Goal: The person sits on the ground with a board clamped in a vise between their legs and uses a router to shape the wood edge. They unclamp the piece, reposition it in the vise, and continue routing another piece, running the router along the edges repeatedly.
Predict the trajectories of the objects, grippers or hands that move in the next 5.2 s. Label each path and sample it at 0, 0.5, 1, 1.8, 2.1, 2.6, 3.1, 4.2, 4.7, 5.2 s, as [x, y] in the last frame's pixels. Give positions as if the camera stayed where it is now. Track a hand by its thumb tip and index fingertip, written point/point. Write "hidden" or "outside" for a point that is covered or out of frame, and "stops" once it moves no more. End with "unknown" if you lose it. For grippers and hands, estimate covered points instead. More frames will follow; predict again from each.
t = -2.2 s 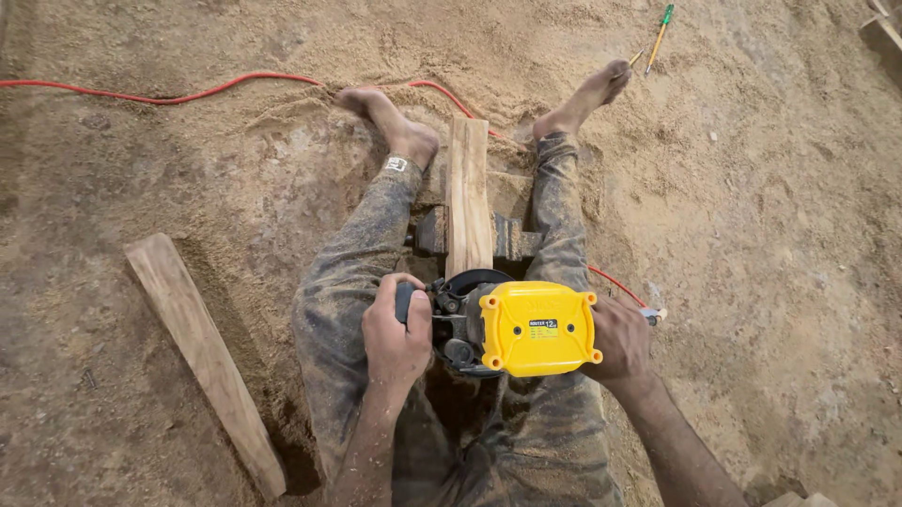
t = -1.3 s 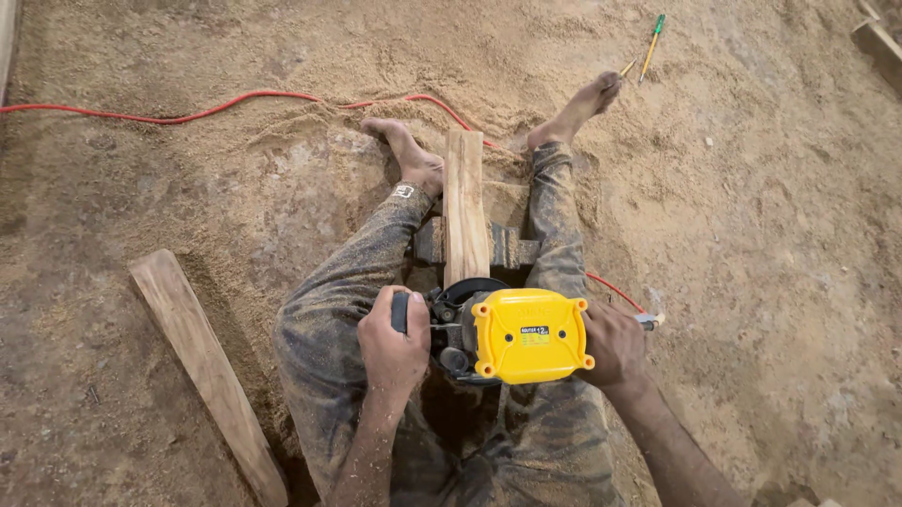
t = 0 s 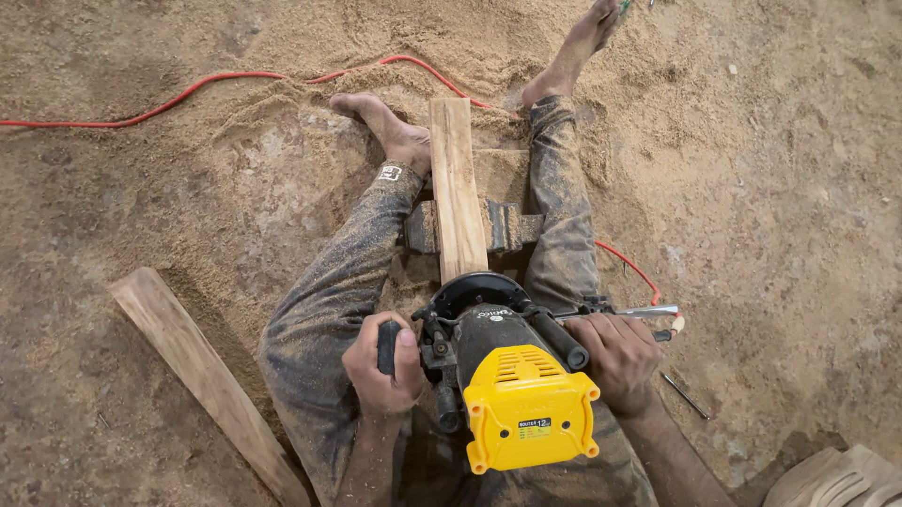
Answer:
yellow and black router: [507, 372] [506, 360] [511, 343] [515, 301] [519, 277] [516, 222] [502, 171] [488, 131] stops
left hand: [405, 327]/[405, 324] [404, 310]/[404, 308] [406, 290]/[404, 291] [405, 251]/[405, 253] [402, 224]/[399, 227] [401, 180]/[400, 187] [399, 144]/[396, 153] [396, 117]/[398, 130] [396, 110]/[394, 120] [393, 107]/[394, 118]
right hand: [562, 333]/[571, 324] [561, 323]/[571, 313] [560, 312]/[575, 303] [569, 282]/[589, 279] [569, 284]/[598, 279] [534, 248]/[575, 228] [543, 196]/[559, 163] [533, 170]/[570, 167] [524, 162]/[556, 152] [522, 153]/[559, 149]

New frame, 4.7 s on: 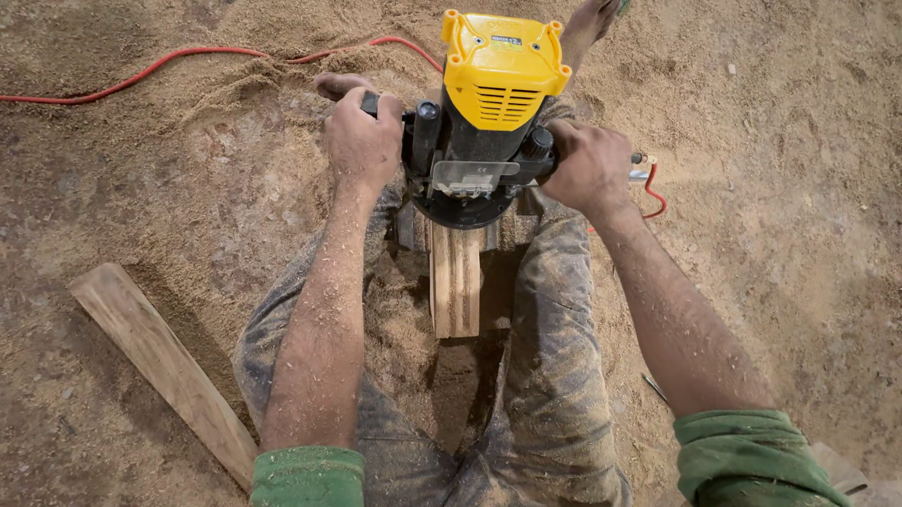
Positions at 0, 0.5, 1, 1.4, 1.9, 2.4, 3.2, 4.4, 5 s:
yellow and black router: [485, 120] [484, 118] [483, 116] [487, 113] [484, 117] [488, 121] [509, 68] [471, 268] [473, 278]
left hand: [386, 100]/[384, 109] [383, 96]/[383, 107] [381, 91]/[381, 105] [384, 83]/[380, 96] [381, 70]/[378, 85] [379, 57]/[378, 62] outside [370, 254]/[368, 257] [371, 264]/[367, 262]
right hand: [519, 159]/[552, 150] [518, 149]/[555, 147] [526, 146]/[553, 138] [539, 131]/[545, 109] [524, 121]/[553, 117] [540, 126]/[568, 125] [567, 52]/[581, 56] [538, 286]/[544, 250] [532, 307]/[544, 270]

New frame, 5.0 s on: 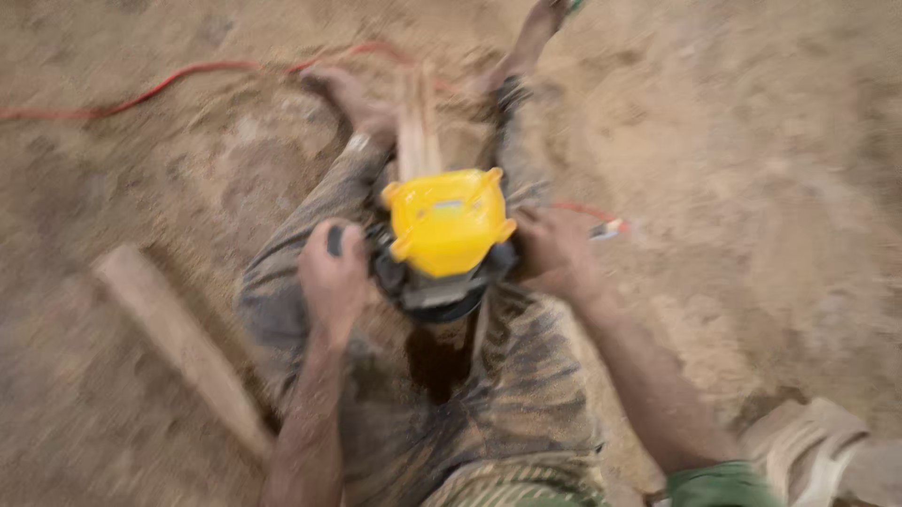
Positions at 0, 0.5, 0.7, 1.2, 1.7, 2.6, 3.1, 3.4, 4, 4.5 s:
yellow and black router: [445, 242] [422, 282] [423, 295] [445, 308] [440, 319] [450, 315] [450, 322] [452, 328] [455, 288] [456, 265]
left hand: [351, 232]/[349, 234] [346, 252]/[339, 265] [345, 262]/[345, 272] [352, 270]/[355, 271] [351, 277]/[354, 278] [353, 279]/[355, 279] [355, 277]/[355, 276] [355, 279]/[356, 276] [350, 239]/[355, 244] [354, 213]/[356, 226]
right hand: [504, 269]/[511, 231] [490, 263]/[506, 260] [496, 263]/[507, 265] [512, 281]/[511, 267] [517, 285]/[515, 281] [511, 276]/[516, 266] [505, 284]/[517, 278] [501, 287]/[520, 285] [502, 255]/[526, 261] [510, 241]/[535, 251]

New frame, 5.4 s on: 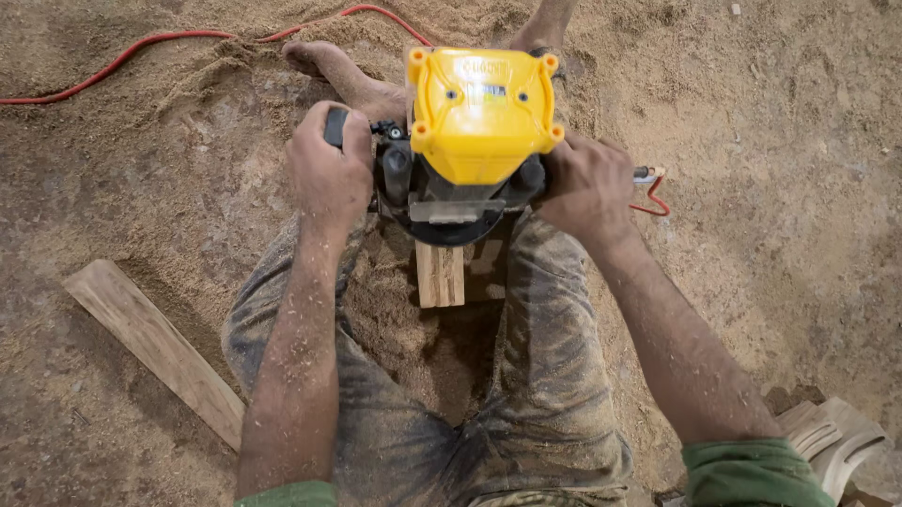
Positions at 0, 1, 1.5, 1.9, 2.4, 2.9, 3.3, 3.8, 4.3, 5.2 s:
yellow and black router: [471, 144] [453, 81] [463, 148] [454, 182] [461, 243] [466, 208] [466, 185] [468, 158] [471, 136] [464, 113]
left hand: [353, 115]/[354, 127] [348, 49]/[357, 78] [358, 133]/[353, 160] [348, 173]/[349, 184] [355, 220]/[356, 221] [351, 179]/[351, 185] [349, 159]/[352, 173] [351, 136]/[354, 148] [353, 120]/[354, 133] [352, 101]/[352, 121]
right hand: [521, 173]/[542, 146] [528, 105]/[534, 97] [546, 183]/[549, 186] [520, 203]/[535, 184] [524, 212]/[537, 206] [530, 215]/[545, 195] [510, 213]/[545, 183] [518, 184]/[537, 155] [545, 175]/[540, 143] [534, 155]/[551, 146]

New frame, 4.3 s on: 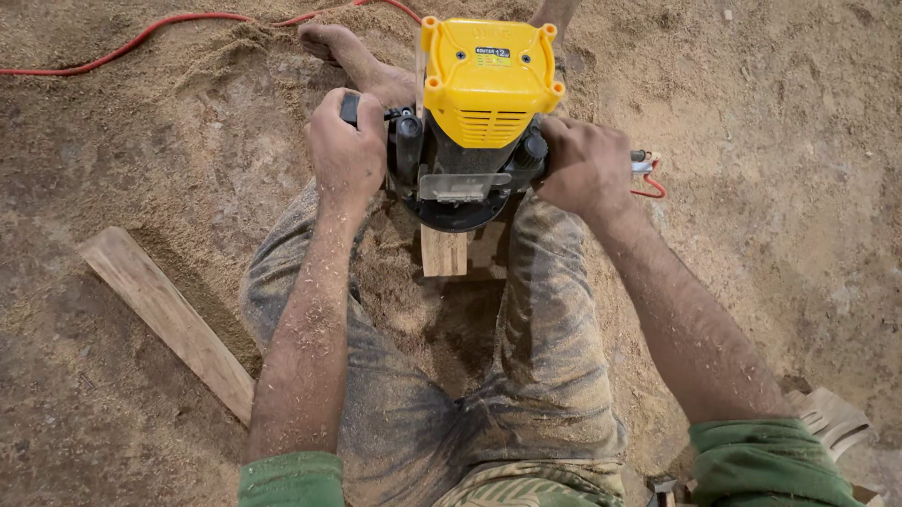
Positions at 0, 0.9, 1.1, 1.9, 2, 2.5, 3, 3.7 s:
yellow and black router: [476, 120] [470, 99] [469, 95] [463, 91] [464, 90] [460, 87] stops
left hand: [366, 98]/[366, 112] [364, 82]/[363, 103] [363, 75]/[362, 97] [364, 70]/[362, 84] [362, 65]/[360, 78] [360, 49]/[362, 62] [352, 40]/[357, 52] [354, 27]/[352, 38]
right hand: [546, 162]/[542, 131] [536, 143]/[552, 135] [527, 138]/[542, 116] [515, 138]/[548, 123] [510, 136]/[548, 124] [511, 117]/[547, 111] [509, 103]/[539, 91] [534, 84]/[538, 67]

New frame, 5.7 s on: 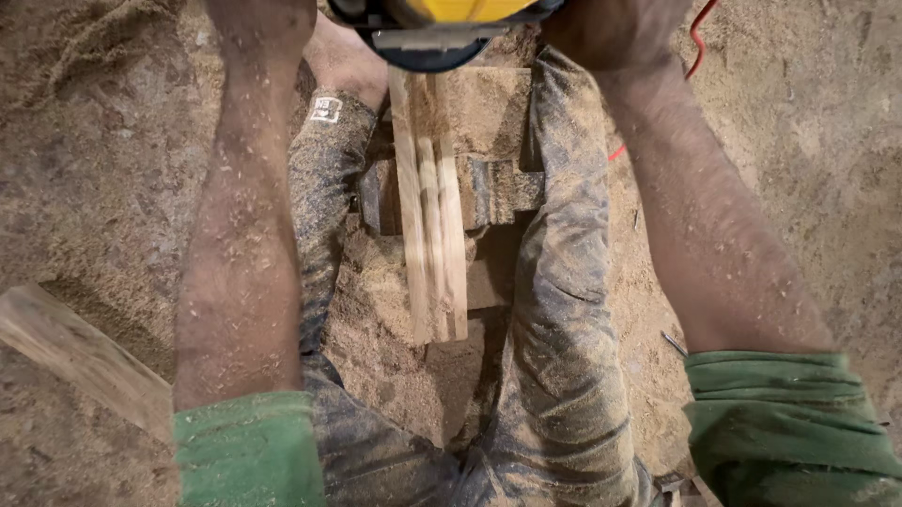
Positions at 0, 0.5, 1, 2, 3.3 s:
yellow and black router: hidden hidden [761, 58] [735, 179] [762, 177]
grooved wooden board: [430, 190] [430, 190] [430, 190] [401, 156] [420, 153]

